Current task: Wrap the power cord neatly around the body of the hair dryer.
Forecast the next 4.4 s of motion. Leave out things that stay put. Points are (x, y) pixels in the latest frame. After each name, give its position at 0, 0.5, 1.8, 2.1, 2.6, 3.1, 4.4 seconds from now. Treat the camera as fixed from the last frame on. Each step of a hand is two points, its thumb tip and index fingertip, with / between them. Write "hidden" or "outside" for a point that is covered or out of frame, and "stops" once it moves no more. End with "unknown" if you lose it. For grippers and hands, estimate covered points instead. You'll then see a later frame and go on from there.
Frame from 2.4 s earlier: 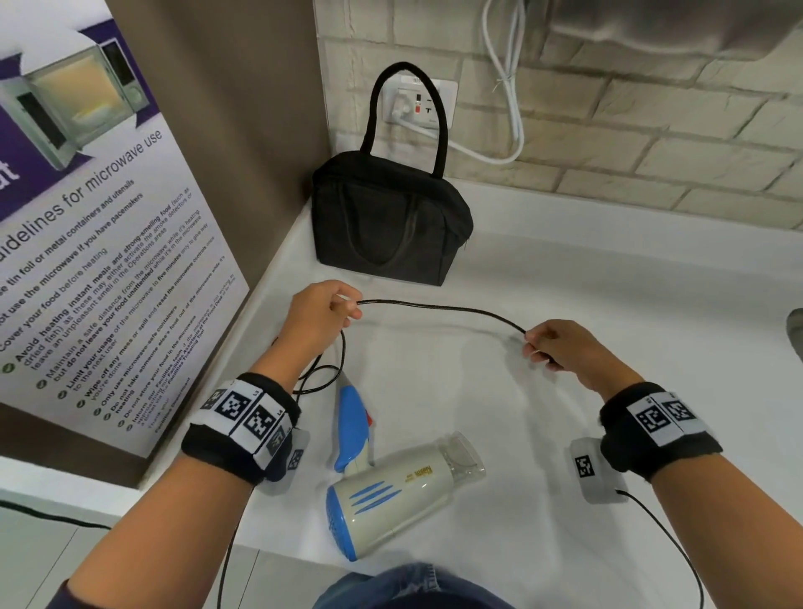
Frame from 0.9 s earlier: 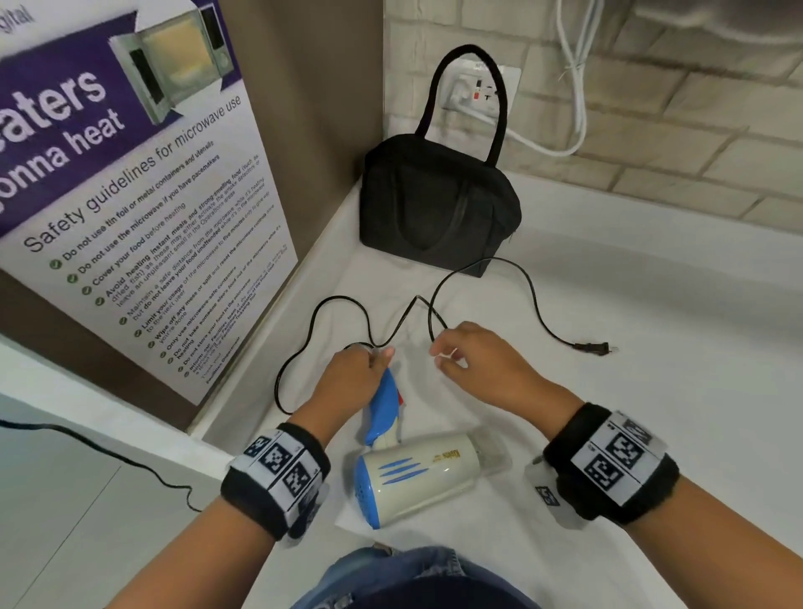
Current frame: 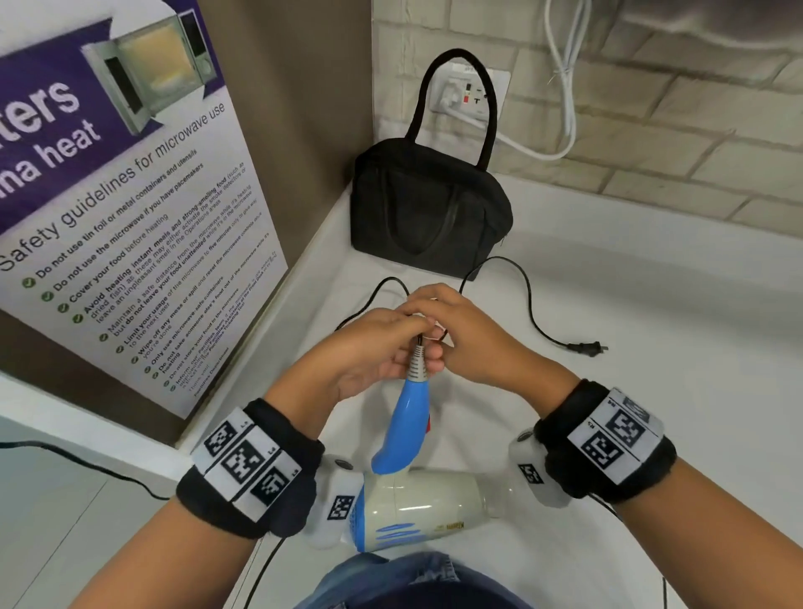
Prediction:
white and blue hair dryer with black cord: (412, 492) (414, 475) (406, 452) (404, 451) (408, 461) stops
left hand: (436, 321)/(444, 337) (426, 296)/(455, 320) (371, 238)/(384, 232) (357, 227)/(383, 231) (387, 226)/(450, 256) (450, 278)/(488, 273) (414, 265)/(441, 250)
right hand: (428, 344)/(395, 309) (432, 329)/(417, 331) (450, 339)/(432, 345) (446, 346)/(432, 356) (439, 229)/(423, 236) (406, 238)/(425, 265) (423, 271)/(433, 271)

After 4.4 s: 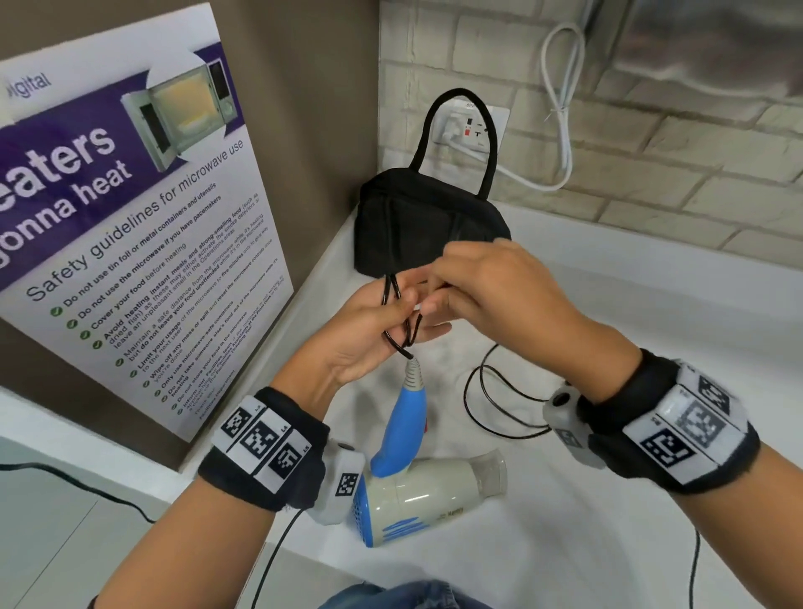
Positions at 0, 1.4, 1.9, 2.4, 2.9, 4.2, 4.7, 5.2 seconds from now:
left hand: (419, 293)/(444, 278) (394, 288)/(401, 262) (417, 286)/(452, 288) (426, 302)/(462, 289) (402, 287)/(415, 262) (422, 299)/(459, 284) (404, 280)/(422, 263) (427, 288)/(457, 287)
right hand: (428, 299)/(438, 299) (424, 355)/(426, 364) (422, 280)/(426, 287) (439, 288)/(424, 278) (419, 344)/(415, 358) (430, 319)/(414, 324) (437, 351)/(434, 362) (464, 285)/(456, 289)

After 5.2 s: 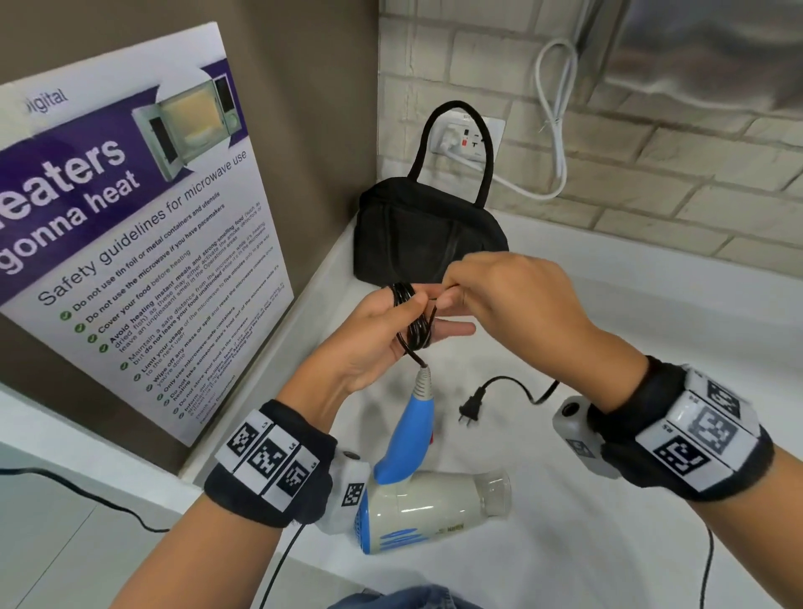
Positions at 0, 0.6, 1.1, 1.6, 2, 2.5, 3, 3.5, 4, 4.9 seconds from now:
left hand: (425, 294)/(454, 293) (426, 308)/(443, 319) (389, 280)/(409, 272) (400, 275)/(423, 272) (434, 288)/(470, 302) (429, 297)/(432, 312) (436, 302)/(428, 321) (425, 298)/(426, 327) (417, 292)/(421, 327) (421, 307)/(437, 331)
right hand: (461, 291)/(453, 295) (427, 295)/(421, 312) (433, 352)/(413, 352) (436, 333)/(432, 350) (431, 273)/(437, 284) (432, 272)/(411, 300) (433, 286)/(425, 331) (430, 303)/(440, 327) (462, 266)/(425, 329) (445, 287)/(447, 323)

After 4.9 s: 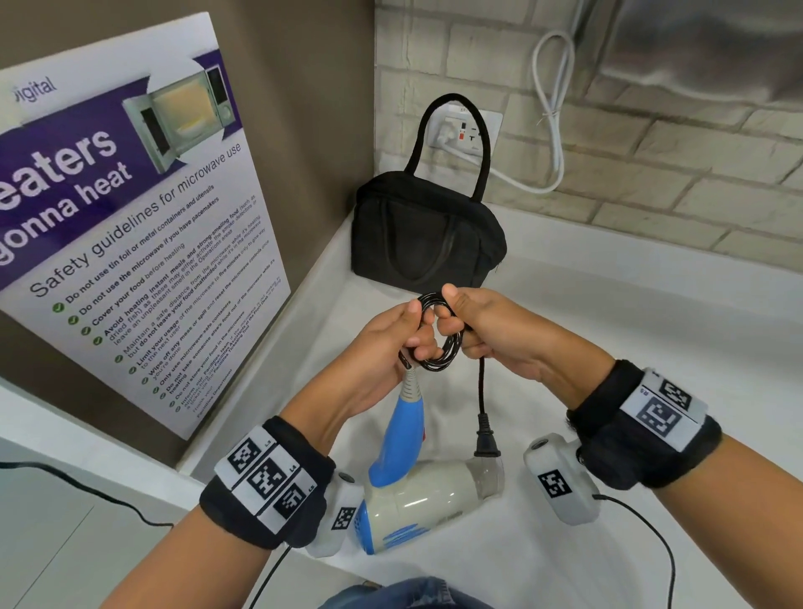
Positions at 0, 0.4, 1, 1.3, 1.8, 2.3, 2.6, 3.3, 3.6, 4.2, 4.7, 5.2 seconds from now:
left hand: (417, 300)/(433, 324) (396, 298)/(407, 321) (404, 302)/(414, 321) (405, 302)/(414, 322) (403, 297)/(423, 319) (400, 297)/(434, 307) (395, 297)/(418, 305) (393, 300)/(413, 315) (377, 293)/(393, 313) (371, 288)/(400, 303) (371, 283)/(389, 314) (389, 288)/(412, 321)
right hand: (441, 280)/(443, 316) (457, 314)/(444, 331) (447, 291)/(437, 291) (443, 302)/(435, 297) (431, 314)/(419, 305) (425, 318)/(412, 308) (417, 297)/(406, 303) (462, 330)/(438, 340) (500, 344)/(471, 357) (446, 327)/(422, 340) (501, 347)/(487, 369) (505, 347)/(478, 349)

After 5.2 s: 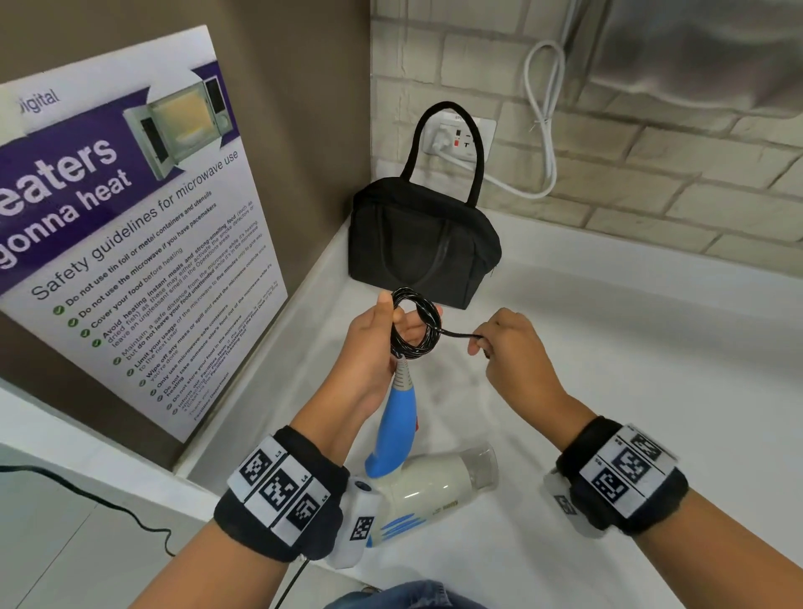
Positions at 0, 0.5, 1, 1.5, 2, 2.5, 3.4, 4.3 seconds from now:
left hand: (384, 291)/(406, 324) (385, 292)/(425, 322) (385, 293)/(417, 295) (388, 291)/(424, 299) (398, 293)/(427, 297) (396, 288)/(416, 299) (375, 287)/(402, 303) (405, 279)/(408, 281)
right hand: (499, 349)/(473, 351) (464, 322)/(445, 320) (447, 327)/(433, 316) (441, 320)/(416, 310) (419, 326)/(407, 328) (418, 320)/(419, 335) (436, 397)/(436, 394) (436, 365)/(424, 387)

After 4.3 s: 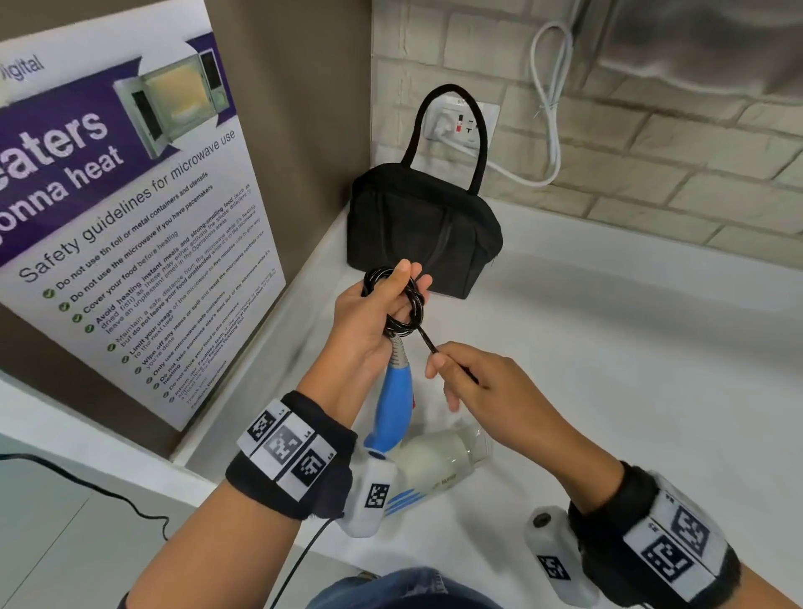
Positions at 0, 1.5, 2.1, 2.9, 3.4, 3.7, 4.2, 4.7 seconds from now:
white and blue hair dryer with black cord: (414, 457) (417, 466) (417, 467) (418, 468) (416, 465) (415, 453) (480, 459) (493, 462)
left hand: (407, 267)/(409, 269) (417, 260)/(421, 272) (411, 282)/(415, 277) (417, 279)/(416, 281) (404, 287)/(423, 278) (422, 393)/(425, 361) (470, 403)/(478, 391) (483, 407)/(474, 392)
right hand: (438, 354)/(425, 377) (428, 312)/(408, 309) (440, 299)/(428, 295) (431, 307)/(428, 291) (449, 290)/(445, 282) (482, 287)/(469, 293) (505, 347)/(508, 357) (515, 379)/(514, 380)

